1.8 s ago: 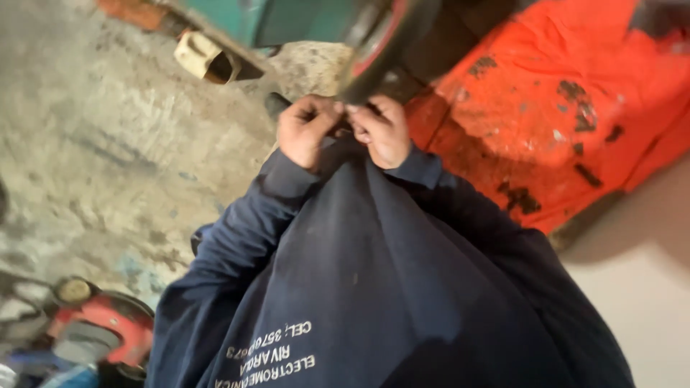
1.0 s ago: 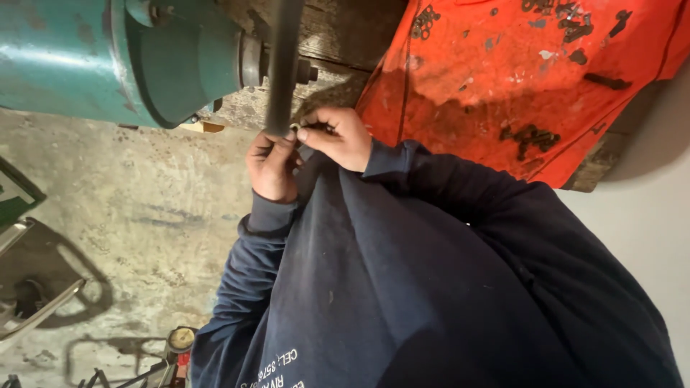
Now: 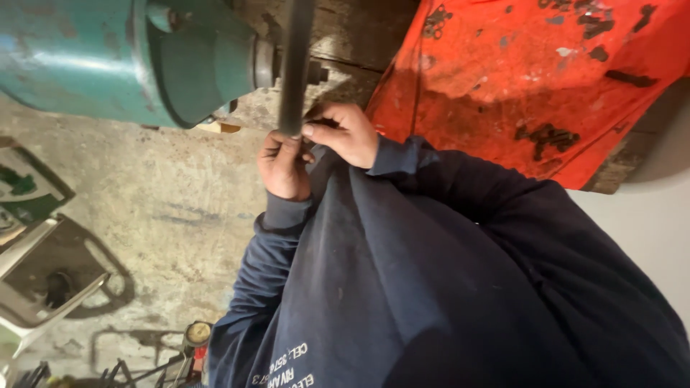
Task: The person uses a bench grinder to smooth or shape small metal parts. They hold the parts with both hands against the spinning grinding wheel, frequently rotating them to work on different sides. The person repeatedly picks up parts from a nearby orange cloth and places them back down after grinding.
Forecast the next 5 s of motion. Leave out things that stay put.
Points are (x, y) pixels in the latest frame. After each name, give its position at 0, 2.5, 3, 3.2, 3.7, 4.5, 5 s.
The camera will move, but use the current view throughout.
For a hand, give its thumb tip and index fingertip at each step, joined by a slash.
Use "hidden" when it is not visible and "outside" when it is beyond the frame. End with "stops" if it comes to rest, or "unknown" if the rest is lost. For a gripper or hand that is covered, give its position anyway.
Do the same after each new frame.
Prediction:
left hand: (290, 135)/(294, 143) (306, 158)/(311, 154) (297, 181)/(300, 175) (280, 180)/(283, 172) (304, 161)/(294, 116) (291, 165)/(293, 128) (292, 164)/(290, 130)
right hand: (310, 128)/(307, 129) (481, 4)/(495, 6) (389, 84)/(392, 68) (376, 103)/(379, 97) (433, 89)/(434, 76) (410, 103)/(413, 91) (452, 120)/(458, 113)

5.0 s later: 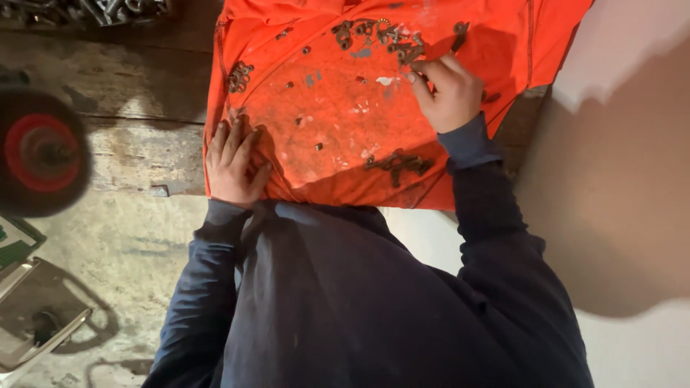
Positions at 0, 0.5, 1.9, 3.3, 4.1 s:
small metal bolt: hidden hidden (415, 64) (403, 70) (270, 264)
left hand: (269, 164)/(255, 131) (269, 167)/(257, 134) (263, 160)/(254, 134) (265, 161)/(255, 137) (268, 257)/(279, 249)
right hand: (411, 75)/(415, 66) (357, 92)/(359, 87) (438, 61)/(441, 53) (412, 82)/(405, 68) (258, 283)/(243, 286)

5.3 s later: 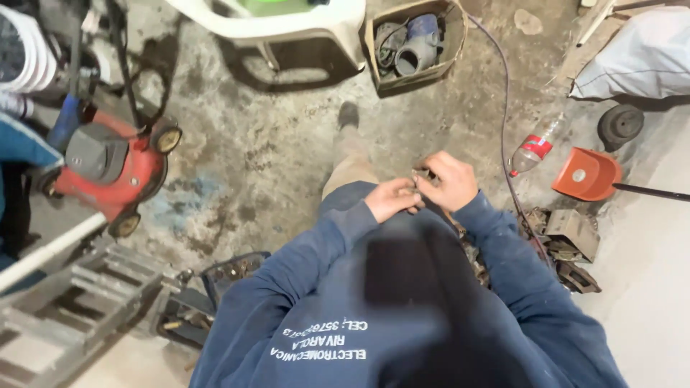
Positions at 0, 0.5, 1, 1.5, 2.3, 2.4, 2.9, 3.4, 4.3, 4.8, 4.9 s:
small metal bolt: (422, 177) (414, 167) (408, 168) (403, 114) (387, 164) (400, 170) hidden hidden (495, 305) (549, 320) (551, 321)
left hand: (415, 194)/(422, 184) (291, 137)/(279, 129) (212, 213)/(201, 209) (286, 221)/(284, 215) (205, 209)/(203, 205) (205, 175)/(200, 172) outside (474, 176)/(472, 167) (527, 219)/(519, 219) (524, 217)/(527, 220) (527, 221)/(529, 224)
right hand: (417, 177)/(419, 167) (403, 173)/(403, 164) (399, 173)/(399, 169) (400, 119)/(404, 111) (384, 165)/(376, 157) (392, 171)/(391, 162) (388, 198)/(380, 202) (352, 175)/(345, 179) (502, 297)/(493, 302) (546, 314)/(550, 328) (549, 317)/(553, 326)

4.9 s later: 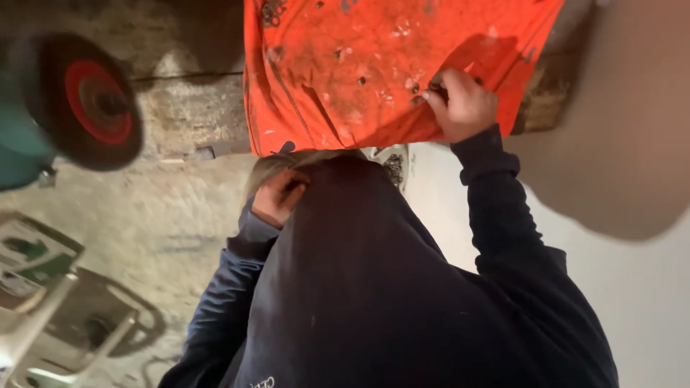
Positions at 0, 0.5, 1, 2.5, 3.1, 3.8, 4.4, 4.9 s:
small metal bolt: (430, 89) (309, 165) (286, 151) (278, 144) (276, 142) (274, 139) stops
left hand: (301, 186)/(304, 178) (313, 173)/(316, 165) (282, 159)/(288, 144) (272, 148)/(278, 142) (269, 148)/(278, 147) (265, 147)/(274, 153) (265, 143)/(274, 148) (265, 141)/(273, 144)
right hand: (424, 95)/(438, 84) (317, 174)/(292, 147) (288, 154)/(287, 145) (280, 140)/(283, 140) (278, 136)/(284, 142) (277, 131)/(286, 145) (279, 124)/(290, 140) (279, 121)/(287, 136)

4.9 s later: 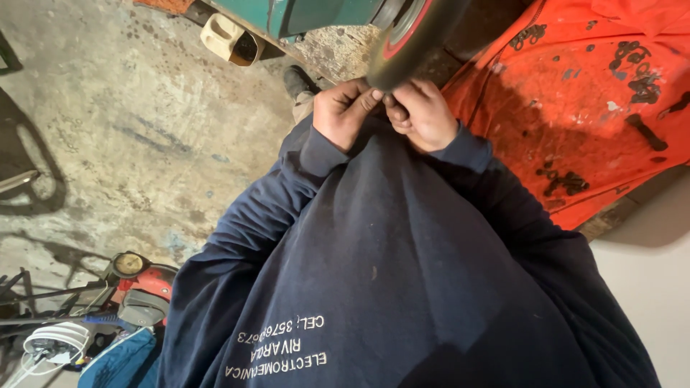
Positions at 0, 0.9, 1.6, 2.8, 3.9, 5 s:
small metal bolt: (385, 93) (380, 85) (373, 80) (370, 114) (368, 85) (376, 86)
left hand: (378, 92)/(379, 99) (370, 88)/(377, 85) (370, 88)/(368, 88) (354, 125)/(361, 103) (360, 93)/(362, 88) (365, 91)/(370, 94)
right hand: (397, 82)/(393, 100) (380, 87)/(375, 102) (384, 80)/(371, 103) (381, 114)/(374, 114) (395, 81)/(384, 99) (404, 80)/(393, 98)

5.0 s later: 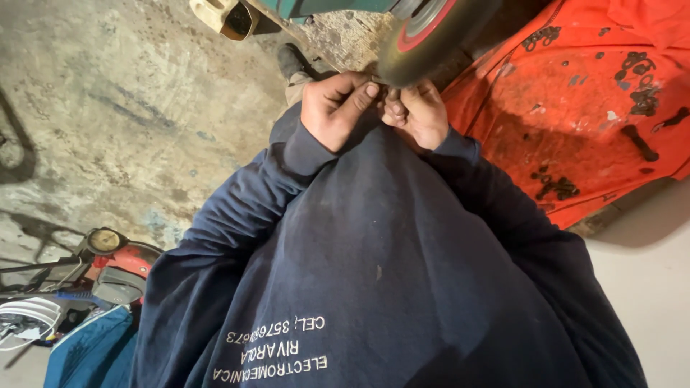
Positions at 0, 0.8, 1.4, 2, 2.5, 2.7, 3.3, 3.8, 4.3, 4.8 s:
small metal bolt: (383, 84) (383, 85) (380, 80) (392, 81) (383, 75) (382, 75) (387, 76) (388, 78) (397, 80) (386, 72)
left hand: (373, 88)/(377, 91) (367, 88)/(369, 85) (370, 85)/(373, 81) (379, 82)/(375, 91) (372, 80)/(373, 85) (371, 82)/(373, 84) (375, 79)/(379, 82) (378, 81)/(379, 78) (384, 80)/(383, 88) (376, 80)/(379, 88)
right hand: (411, 81)/(397, 97) (404, 82)/(384, 96) (408, 83)/(390, 102) (420, 78)/(407, 96) (410, 78)/(397, 99) (412, 78)/(398, 98) (409, 81)/(392, 84) (412, 80)/(397, 93) (424, 76)/(410, 89) (413, 78)/(400, 92)

